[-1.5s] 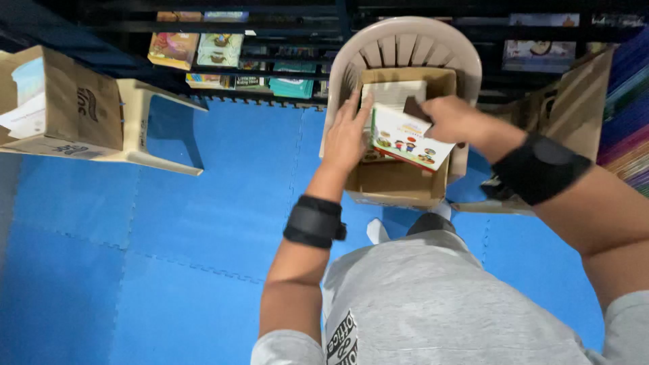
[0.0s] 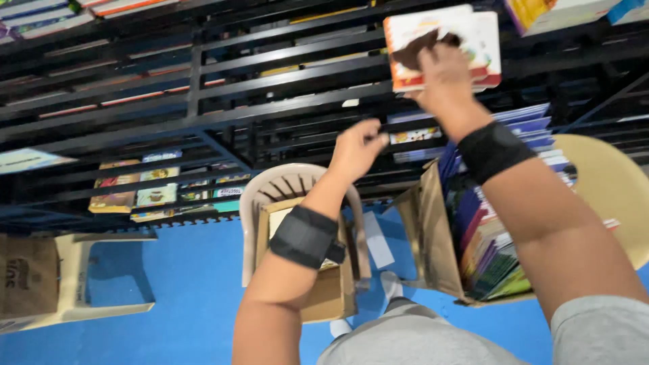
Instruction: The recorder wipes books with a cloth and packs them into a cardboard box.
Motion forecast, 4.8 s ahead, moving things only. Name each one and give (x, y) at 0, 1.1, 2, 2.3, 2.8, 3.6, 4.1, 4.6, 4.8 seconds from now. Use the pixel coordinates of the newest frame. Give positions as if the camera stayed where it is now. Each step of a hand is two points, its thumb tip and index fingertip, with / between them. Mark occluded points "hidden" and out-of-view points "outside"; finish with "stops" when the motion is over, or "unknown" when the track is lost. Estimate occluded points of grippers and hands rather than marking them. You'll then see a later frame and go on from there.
dark brown cloth: (418, 49) (332, 121) (389, 157) (335, 155) (345, 133) (328, 227) (361, 207) (360, 229) (344, 214)
white picture book with orange spine: (431, 46) (352, 143) (328, 211) (320, 202) (311, 194) (327, 248) (338, 239) (330, 237) (329, 247)
left hand: (385, 138)/(378, 126) (344, 174)/(339, 154) (305, 218)/(300, 200) (321, 224)/(316, 199) (336, 237)/(330, 208) (308, 236)/(309, 238) (314, 234)/(315, 236) (300, 236)/(296, 224) (297, 237)/(283, 219)
right hand: (410, 94)/(423, 56) (341, 154)/(327, 126) (363, 174)/(366, 155) (332, 187)/(328, 170) (341, 160)/(330, 148) (335, 244)/(334, 227) (362, 218)/(367, 222) (356, 230)/(360, 233) (355, 223)/(357, 224)

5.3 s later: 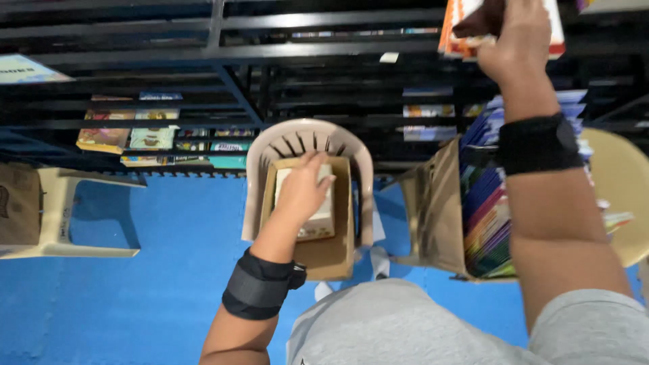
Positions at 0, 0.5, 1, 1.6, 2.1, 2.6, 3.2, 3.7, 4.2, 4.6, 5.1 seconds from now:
dark brown cloth: (479, 21) (490, 29) (510, 0) outside (417, 43) (405, 94) (288, 151) (352, 148) (330, 196) (335, 172) (498, 40)
white picture book with orange spine: (502, 25) (502, 25) outside outside (444, 48) (320, 170) (236, 262) (253, 285) (303, 254) (309, 267) (309, 267)
left hand: (332, 178)/(325, 154) (451, 123)/(449, 95) (491, 14)/(478, 9) (506, 13)/(500, 8) (402, 108)/(399, 82) (354, 170)/(321, 148) (320, 190)/(305, 167) (320, 213)/(304, 182) (314, 203)/(314, 205) (314, 209)/(314, 211) (370, 152)/(367, 153)
right hand: (481, 39)/(498, 5) (507, 45)/(492, 28) (522, 37)/(505, 6) (534, 7)/outside (427, 83)/(432, 28) (372, 103)/(379, 71) (303, 204)/(293, 166) (350, 171)/(344, 153) (342, 200)/(335, 198) (345, 181)/(346, 174) (477, 79)/(504, 35)

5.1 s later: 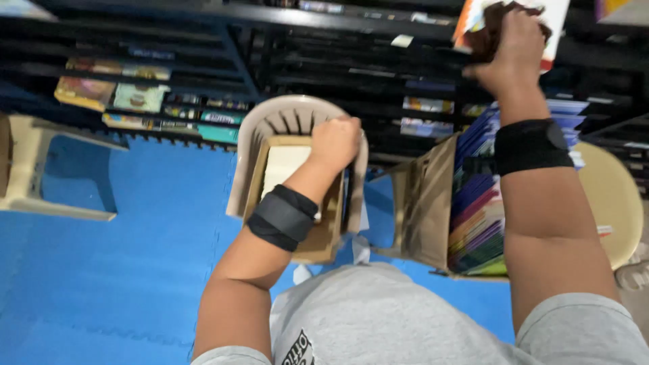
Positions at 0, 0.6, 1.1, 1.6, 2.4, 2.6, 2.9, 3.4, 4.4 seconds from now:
dark brown cloth: (494, 30) (489, 27) (393, 72) (306, 103) (359, 130) (291, 163) (326, 129) (348, 153) (384, 137)
white picture book with orange spine: (512, 28) (493, 17) (379, 62) (298, 130) (322, 178) (321, 156) (288, 144) (308, 188) (320, 211)
left hand: (355, 131)/(353, 132) (429, 100)/(424, 91) (351, 83)/(357, 49) (301, 171)/(297, 134) (284, 177)/(283, 158) (280, 167)/(277, 147) (299, 174)/(285, 147) (290, 188)/(280, 145) (304, 207)/(306, 206)
right hand: (469, 69)/(500, 26) (506, 47)/(499, 26) (410, 116)/(402, 72) (316, 140)/(311, 97) (360, 133)/(354, 118) (296, 198)/(286, 157) (327, 133)/(326, 103) (341, 179)/(341, 166) (384, 149)/(390, 137)

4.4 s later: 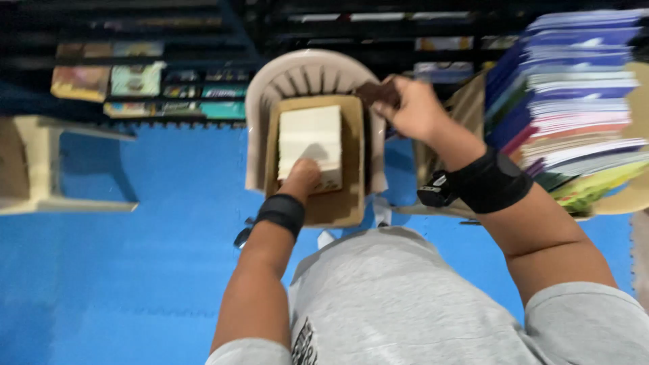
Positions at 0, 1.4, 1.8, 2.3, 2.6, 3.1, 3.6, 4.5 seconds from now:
dark brown cloth: (377, 94) outside (423, 20) (342, 61) (347, 55) (322, 82) (363, 62) (357, 139)
white picture book with orange spine: (322, 180) (293, 194) (293, 194) hidden hidden hidden hidden hidden
white picture book with orange spine: hidden outside (415, 21) (324, 113) (272, 130) (316, 138) (313, 127) (343, 175)
left hand: (308, 179)/(310, 178) (474, 33)/(468, 20) (392, 37)/(400, 0) (344, 130)/(344, 102) (344, 147)/(316, 97) (316, 149)/(311, 139) (342, 161)/(332, 137) (321, 168)/(320, 170)
right hand: (379, 107)/(384, 93) outside (445, 78)/(428, 22) (349, 92)/(342, 48) (323, 102)/(301, 53) (329, 93)/(329, 68) (376, 41)/(329, 40) (367, 145)/(361, 136)

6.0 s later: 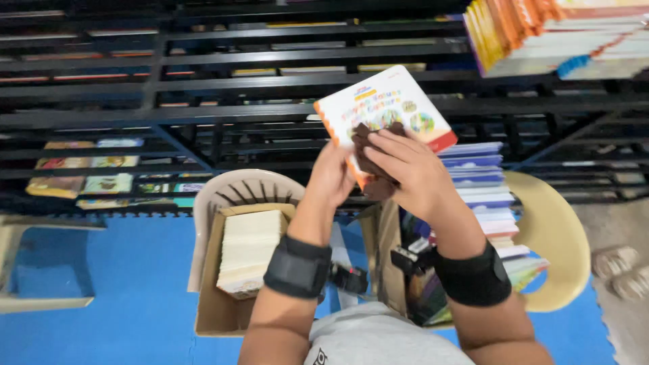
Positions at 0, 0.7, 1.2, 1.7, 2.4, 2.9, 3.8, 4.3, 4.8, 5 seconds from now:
dark brown cloth: (371, 152) (340, 180) (367, 167) (325, 210) (286, 249) (416, 127) (582, 79) (561, 91) outside (632, 53)
white picture book with orange spine: (385, 120) (337, 189) (325, 212) (301, 219) (290, 268) (292, 272) hidden hidden hidden hidden
stack of yellow-spined books: (502, 51) hidden hidden hidden hidden hidden (569, 39) (567, 30) (535, 38) (533, 35)
left hand: (351, 144)/(361, 127) (345, 247)/(346, 219) (287, 244)/(291, 225) (297, 268)/(299, 246) (274, 262)/(275, 264) (290, 241)/(275, 232) (536, 15)/(516, 31) (532, 24)/(530, 33) (497, 46)/(458, 47) (505, 36)/(471, 48)
right hand: (378, 188)/(369, 150) (322, 216)/(341, 159) (357, 171)/(367, 152) (315, 203)/(310, 190) (296, 250)/(293, 246) (417, 143)/(423, 137) (582, 79)/(602, 49) (562, 98)/(569, 73) outside/(647, 45) outside

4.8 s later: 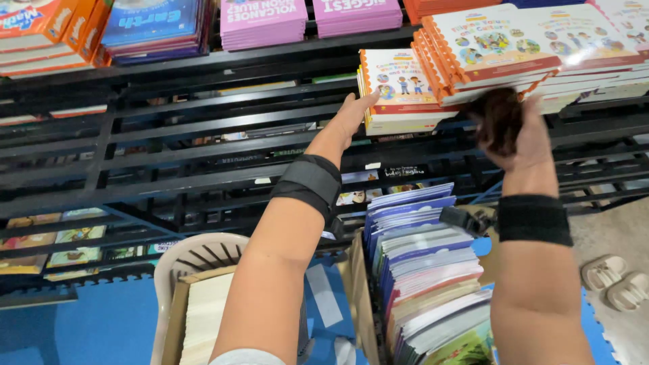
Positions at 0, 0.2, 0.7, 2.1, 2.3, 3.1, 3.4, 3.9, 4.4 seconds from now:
dark brown cloth: (497, 120) (489, 95) (453, 113) hidden (397, 235) (215, 261) (281, 280) (221, 267) (261, 264)
stack of yellow-spined books: (398, 89) (393, 87) (372, 91) hidden hidden hidden hidden hidden hidden
stack of orange-spined books: (485, 51) (485, 51) (453, 57) hidden hidden hidden hidden hidden hidden
white picture book with orange spine: hidden hidden hidden hidden hidden (214, 283) (241, 277) (253, 273) (225, 294)
left hand: (378, 95)/(354, 95) (378, 86)/(364, 96) (354, 92)/(353, 96) unknown
right hand: (521, 97)/(490, 90) (527, 46)/(503, 71) (466, 73)/(462, 87) unknown

